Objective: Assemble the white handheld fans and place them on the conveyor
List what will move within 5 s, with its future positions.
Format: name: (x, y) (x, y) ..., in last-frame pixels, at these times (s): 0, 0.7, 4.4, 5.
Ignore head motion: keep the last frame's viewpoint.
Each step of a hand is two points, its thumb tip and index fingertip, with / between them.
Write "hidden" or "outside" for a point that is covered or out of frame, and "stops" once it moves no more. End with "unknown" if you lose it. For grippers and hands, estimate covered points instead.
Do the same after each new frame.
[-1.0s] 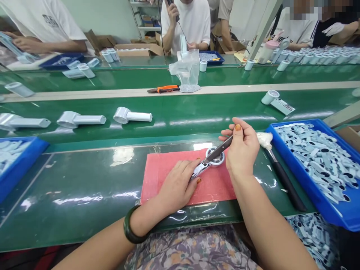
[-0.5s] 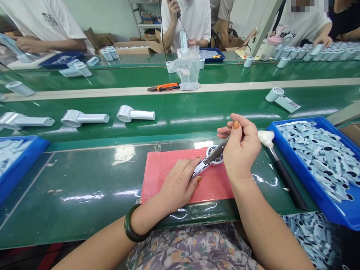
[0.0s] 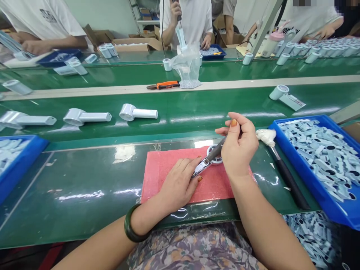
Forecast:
white handheld fan: (205, 162) (204, 162) (196, 163) (207, 162)
white fan handle cover: (199, 168) (200, 166) (295, 126) hidden
left hand: (198, 175)/(202, 160) (198, 175)/(201, 163) (183, 176)/(187, 158) (196, 152)/(220, 159)
right hand: (236, 122)/(229, 116) (233, 124)/(226, 121) (292, 123)/(287, 116) (334, 161)/(321, 153)

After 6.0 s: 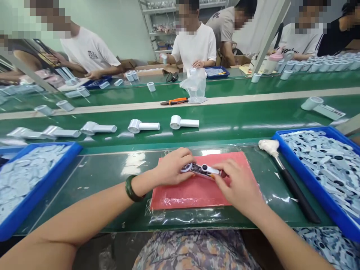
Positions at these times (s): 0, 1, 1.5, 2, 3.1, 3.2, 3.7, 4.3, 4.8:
white handheld fan: (197, 170) (197, 182) (201, 186) (226, 145) (256, 110) stops
white handheld fan: (184, 122) (184, 122) (184, 122) (184, 122) (198, 132) (199, 133) (208, 169) (205, 164) (211, 177)
white fan handle cover: (210, 170) (200, 183) (202, 186) (213, 149) hidden hidden hidden hidden hidden
white fan handle cover: hidden hidden hidden hidden (219, 171) (221, 172) (226, 179) (210, 169) (211, 180)
left hand: (194, 172)/(195, 166) (199, 186)/(202, 180) (196, 183)/(201, 180) (206, 143)/(210, 146) unknown
right hand: (216, 172)/(212, 171) (207, 184)/(200, 173) (206, 187)/(200, 175) (267, 162)/(260, 152) (217, 175)/(215, 169) (223, 174)/(221, 168) (232, 181)/(227, 180) (215, 167)/(211, 168) (214, 184)/(205, 173)

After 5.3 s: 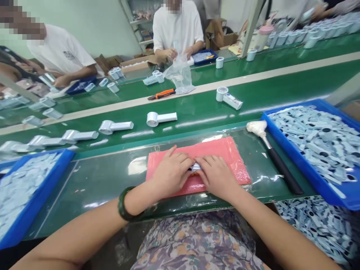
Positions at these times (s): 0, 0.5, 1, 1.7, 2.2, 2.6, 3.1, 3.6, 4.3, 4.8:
white handheld fan: (195, 168) (203, 103) (229, 94) stops
white handheld fan: (161, 118) (161, 118) (160, 114) (195, 160) (187, 158) (194, 167) (198, 173) (198, 144) (189, 104) (189, 104)
white handheld fan: (115, 127) (115, 127) (115, 127) (115, 127) (115, 127) (115, 127) (115, 127) (115, 127) (140, 120) (142, 128)
white fan handle cover: hidden hidden hidden (219, 147) (199, 160) (200, 170) (202, 172) (192, 148) hidden hidden
left hand: (188, 171)/(193, 167) (197, 103)/(199, 105) (163, 117)/(161, 116) (196, 165)/(193, 157) (197, 160)/(199, 160) (197, 169)/(197, 168) (197, 173)/(200, 170) (183, 139)/(191, 143) (149, 118)/(147, 114) (148, 132)/(145, 127)
right hand: (196, 171)/(192, 162) (290, 132)/(286, 126) (292, 130)/(289, 128) (225, 149)/(220, 146) (205, 156)/(205, 161) (206, 166)/(199, 158) (205, 173)/(199, 163) (236, 156)/(232, 140) (286, 127)/(283, 127) (223, 160)/(221, 159)

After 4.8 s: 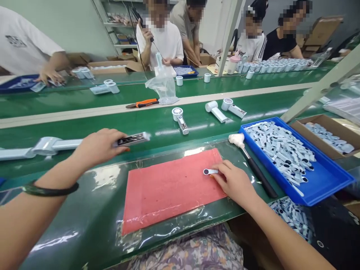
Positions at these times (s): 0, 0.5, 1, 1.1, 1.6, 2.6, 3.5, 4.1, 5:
white handheld fan: (124, 141) (185, 176) (184, 175) (184, 176) (189, 178) (201, 186) (187, 119) stops
white handheld fan: (57, 146) (57, 146) (57, 146) (57, 146) (57, 146) (57, 146) (100, 136) (99, 150) (181, 176)
white fan handle cover: (211, 172) (197, 172) (194, 174) (194, 174) (195, 177) (197, 186) hidden hidden hidden
white fan handle cover: hidden hidden hidden hidden hidden hidden (239, 156) (209, 174) (191, 174)
left hand: (132, 145)/(128, 140) (190, 182)/(190, 172) (188, 175)/(190, 175) (188, 175)/(190, 176) (189, 178)/(190, 179) (188, 189)/(192, 184) (101, 140)/(118, 131) (99, 153)/(100, 149) (189, 177)/(191, 175)
right hand: (214, 172)/(212, 172) (203, 175)/(199, 172) (199, 177)/(196, 173) (201, 176)/(198, 173) (199, 181)/(195, 172) (198, 190)/(191, 176) (244, 158)/(234, 151) (214, 176)/(211, 175) (196, 176)/(195, 176)

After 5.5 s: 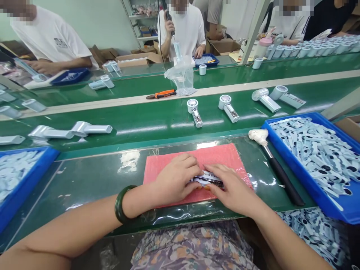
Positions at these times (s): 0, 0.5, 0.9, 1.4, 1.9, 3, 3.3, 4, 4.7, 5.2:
white handheld fan: (199, 178) (205, 183) (199, 159) (198, 111) stops
white handheld fan: (92, 129) (92, 129) (92, 129) (92, 129) (90, 130) (196, 166) (199, 165) (206, 179) (207, 175) (176, 114)
white handheld fan: (51, 133) (51, 133) (51, 133) (51, 133) (51, 133) (51, 133) (51, 133) (51, 133) (51, 133) (78, 130)
white fan handle cover: (201, 180) (205, 181) (195, 160) hidden hidden hidden hidden hidden hidden hidden
white fan handle cover: hidden hidden hidden hidden hidden (206, 165) (207, 166) (206, 178) (203, 171) hidden
left hand: (202, 184)/(202, 180) (200, 181)/(204, 176) (188, 154)/(192, 157) (157, 117)/(171, 111) (104, 131)/(100, 130) (206, 172)/(205, 164) (203, 165)/(205, 166) (205, 180)/(206, 176) (192, 169)/(197, 169) (165, 112)/(175, 111)
right hand: (210, 184)/(203, 168) (208, 184)/(203, 171) (225, 177)/(220, 160) (283, 142)/(285, 150) (288, 143)/(291, 144) (214, 169)/(209, 167) (214, 166)/(209, 166) (211, 180)/(203, 171) (244, 170)/(239, 157) (292, 139)/(292, 139)

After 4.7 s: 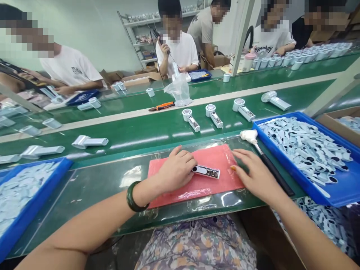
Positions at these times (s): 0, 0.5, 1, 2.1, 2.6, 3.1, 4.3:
white handheld fan: (200, 170) (173, 121) stops
white handheld fan: (90, 142) (93, 142) (95, 143) (193, 170) (182, 166) (192, 180) (189, 175)
white fan handle cover: hidden hidden hidden (211, 160) (194, 171) (198, 182) (195, 175)
left hand: (189, 169)/(194, 169) (164, 121)/(173, 120) (97, 138)/(104, 136) (194, 176)/(193, 168) (193, 171)/(194, 172) (192, 184)/(196, 180) (191, 183)/(196, 173)
right hand: (235, 166)/(230, 154) (278, 136)/(279, 136) (277, 135)/(280, 137) (215, 163)/(211, 162) (201, 172)/(196, 174) (201, 185)/(194, 176) (204, 175)/(196, 171)

